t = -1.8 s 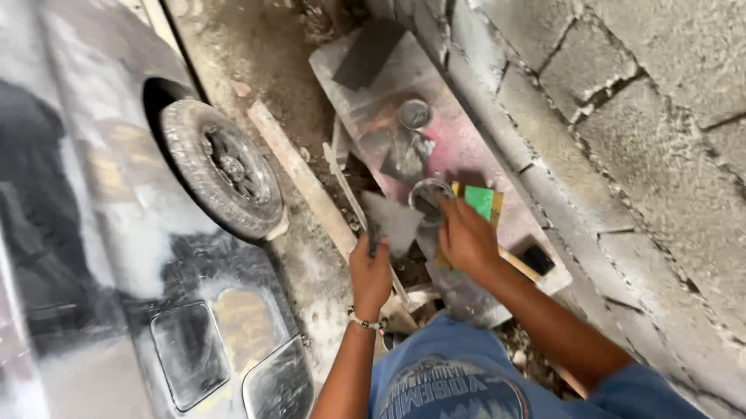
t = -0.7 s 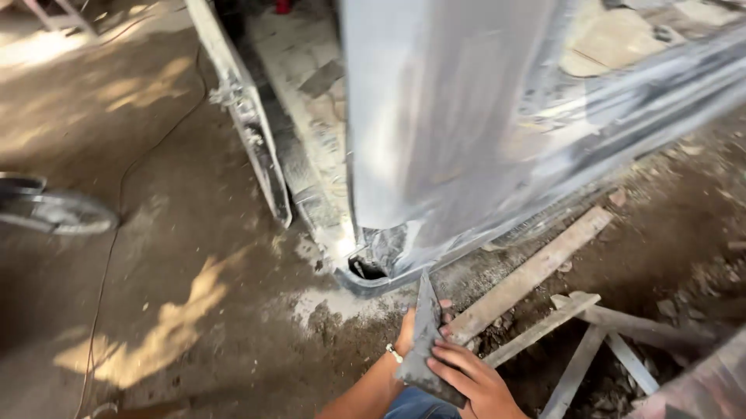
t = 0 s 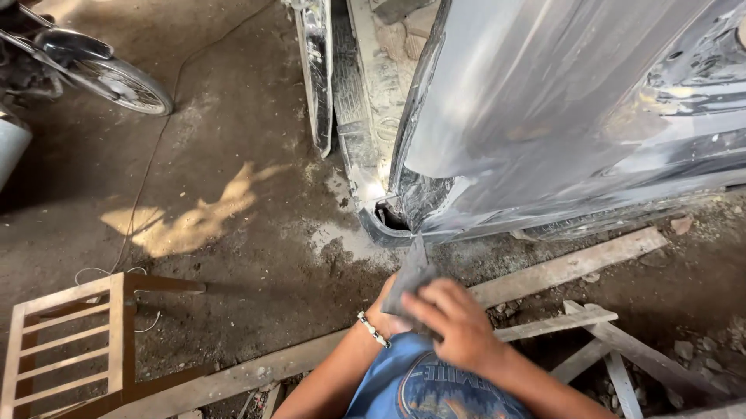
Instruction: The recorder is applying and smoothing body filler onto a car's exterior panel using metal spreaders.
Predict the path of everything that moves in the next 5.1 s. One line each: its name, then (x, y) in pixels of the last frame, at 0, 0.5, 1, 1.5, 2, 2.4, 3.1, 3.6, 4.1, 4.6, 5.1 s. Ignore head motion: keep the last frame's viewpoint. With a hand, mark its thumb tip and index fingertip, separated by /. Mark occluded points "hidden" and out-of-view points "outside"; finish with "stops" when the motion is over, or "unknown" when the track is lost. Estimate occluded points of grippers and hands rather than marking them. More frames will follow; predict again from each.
metal spreader with dark grip: (416, 254) (491, 267) (596, 342) (651, 367) (626, 344) (647, 336) (713, 381) (736, 406) outside outside outside
metal spreader with dark grip: (413, 293) (494, 295) outside outside (652, 402) (652, 392) outside outside outside outside outside
left hand: (416, 269)/(427, 273) (482, 283)/(495, 299) (617, 331)/(626, 347) (665, 357)/(656, 359) (629, 313)/(609, 306) (641, 306)/(623, 297) (710, 351)/(689, 340) (737, 378)/(716, 364) outside outside outside
right hand: (431, 326)/(405, 297) (502, 318)/(506, 280) outside (671, 414)/outside (677, 407)/(671, 411) (683, 405)/(677, 396) outside outside outside outside outside

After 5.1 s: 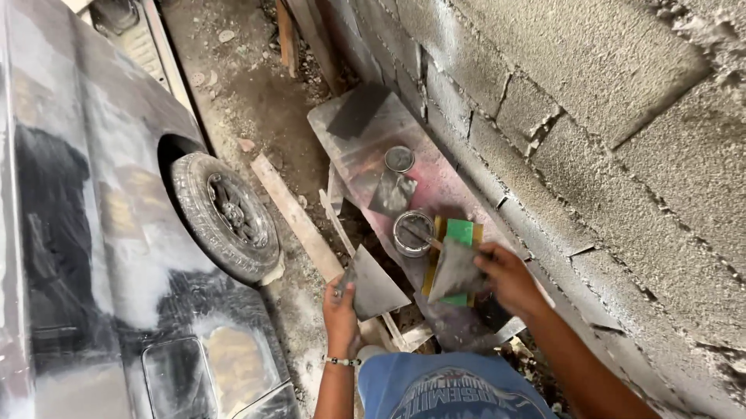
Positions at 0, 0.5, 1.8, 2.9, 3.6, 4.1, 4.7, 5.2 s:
metal spreader with dark grip: (373, 286) (372, 288) (380, 298) (385, 293) (381, 268) (391, 248) (395, 241) (388, 243)
metal spreader with dark grip: (457, 270) (475, 307) (472, 312) (488, 305) (505, 305) (512, 310) (508, 357) (506, 336)
long wooden mixing stick: (436, 243) (436, 243) (454, 256) (464, 249) (478, 247) (471, 255) (456, 294) (466, 275)
left hand: (351, 284)/(347, 276) (350, 287)/(349, 279) (369, 293)/(371, 291) (374, 290)/(373, 286) (361, 265)/(365, 262) (364, 238)/(375, 234) (370, 229)/(381, 229) (362, 237)/(371, 236)
right hand: (481, 257)/(477, 251) (478, 263)/(464, 272) (459, 257)/(452, 249) (476, 247)/(468, 244) (503, 245)/(490, 239) (503, 250)/(487, 243) (481, 313)/(465, 297) (481, 280)/(471, 270)

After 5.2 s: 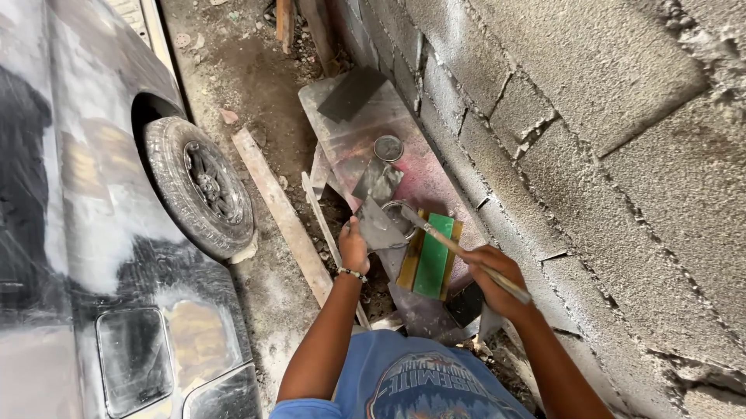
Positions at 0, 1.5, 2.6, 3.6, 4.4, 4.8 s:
metal spreader with dark grip: (378, 227) (230, 366) (236, 406) (190, 413) outside outside
metal spreader with dark grip: (488, 322) (309, 351) (230, 333) (225, 373) outside (246, 386)
long wooden mixing stick: (463, 254) (403, 258) stops
left hand: (352, 218)/(361, 218) (211, 391)/(216, 382) outside/(245, 417) outside/(179, 415) outside outside/(184, 418)
right hand: (470, 268)/(460, 257) (308, 334)/(303, 327) (228, 320)/(220, 312) (233, 376)/(220, 363) outside (244, 382)/(239, 378)

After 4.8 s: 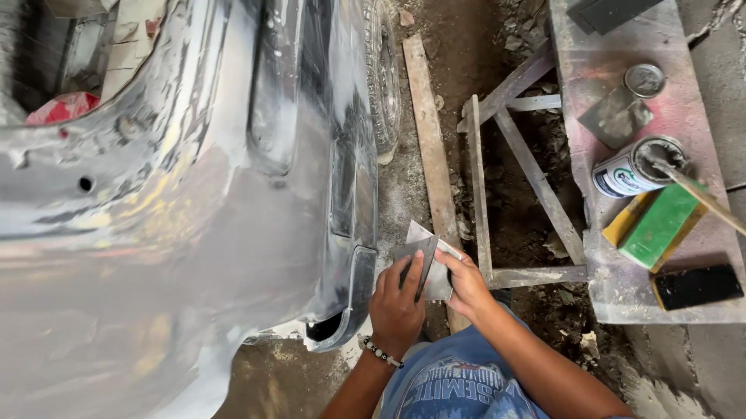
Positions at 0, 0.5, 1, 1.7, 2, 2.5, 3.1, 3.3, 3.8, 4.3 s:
metal spreader with dark grip: (414, 261) (379, 229) (366, 225) (372, 230) (375, 228) (374, 233) (372, 238) stops
metal spreader with dark grip: (436, 258) (432, 210) (388, 232) (380, 237) (380, 239) (375, 237) (366, 236) (363, 234) (357, 236) (366, 237)
left hand: (424, 280)/(420, 252) (382, 243)/(377, 221) (366, 237)/(362, 218) (371, 240)/(369, 228) (374, 238)/(373, 227) (374, 238)/(373, 230) (372, 246)/(370, 237) (370, 250)/(367, 242) (366, 256)/(363, 244) (367, 256)/(365, 245)
right hand: (438, 253)/(430, 248) (444, 197)/(436, 194) (389, 229)/(388, 222) (381, 234)/(381, 229) (380, 237)/(378, 230) (375, 237)/(372, 228) (366, 239)/(363, 228) (360, 237)/(357, 226) (357, 240)/(353, 229) (371, 236)/(364, 225)

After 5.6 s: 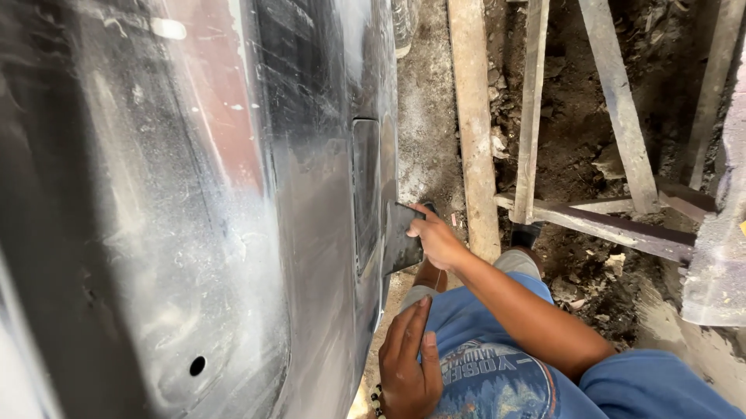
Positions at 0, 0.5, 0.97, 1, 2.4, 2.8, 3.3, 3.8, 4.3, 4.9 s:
metal spreader with dark grip: (430, 300) (429, 296) (435, 290) (436, 291) (406, 265) (399, 271) (394, 275) stops
metal spreader with dark grip: (403, 236) (399, 235) (414, 217) (418, 214) (402, 217) (399, 228) (414, 189) (405, 181) (396, 178) (384, 199)
left hand: (427, 331)/(423, 300) (426, 329)/(421, 296) (430, 324)/(427, 291) (430, 326)/(427, 292) (408, 296)/(404, 268) (400, 298)/(394, 271) (394, 302)/(386, 277) (384, 303)/(378, 281) (388, 300)/(382, 276) (392, 308)/(383, 282)
right hand: (409, 231)/(401, 210) (408, 227)/(399, 207) (424, 216)/(415, 194) (429, 212)/(420, 190) (405, 219)/(396, 201) (413, 231)/(401, 208) (419, 187)/(416, 170) (409, 177)/(406, 162) (397, 179)/(391, 165) (384, 200)/(377, 180)

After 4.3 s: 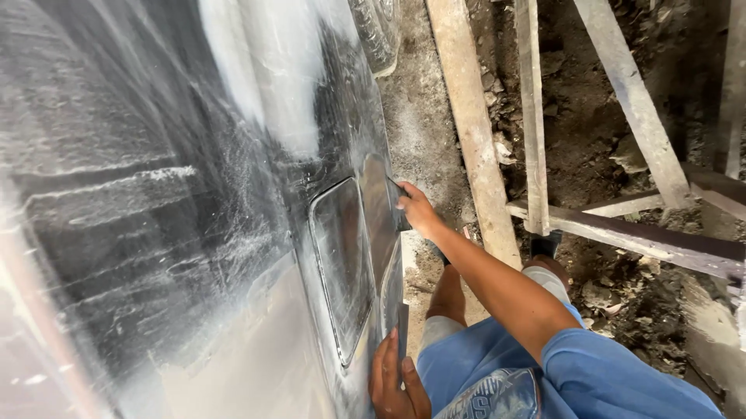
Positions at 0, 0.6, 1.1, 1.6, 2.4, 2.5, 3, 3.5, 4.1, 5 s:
metal spreader with dark grip: (401, 328) (403, 337) (386, 339) (388, 320) (396, 330) (399, 335) (421, 349) outside outside outside
metal spreader with dark grip: (397, 204) (382, 242) (407, 214) (396, 186) (380, 209) (381, 214) (503, 295) outside outside (374, 414)
left hand: (403, 358)/(393, 331) (408, 369)/(394, 339) (391, 370)/(377, 342) (387, 348)/(377, 323) (400, 365)/(385, 336) (402, 371)/(387, 339) (403, 383)/(411, 363) outside outside outside
right hand: (398, 205)/(390, 191) (382, 244)/(371, 223) (414, 214)/(403, 195) (398, 180)/(392, 169) (377, 207)/(370, 191) (380, 213)/(371, 196) (538, 315)/(507, 256) outside outside (367, 400)/(346, 396)

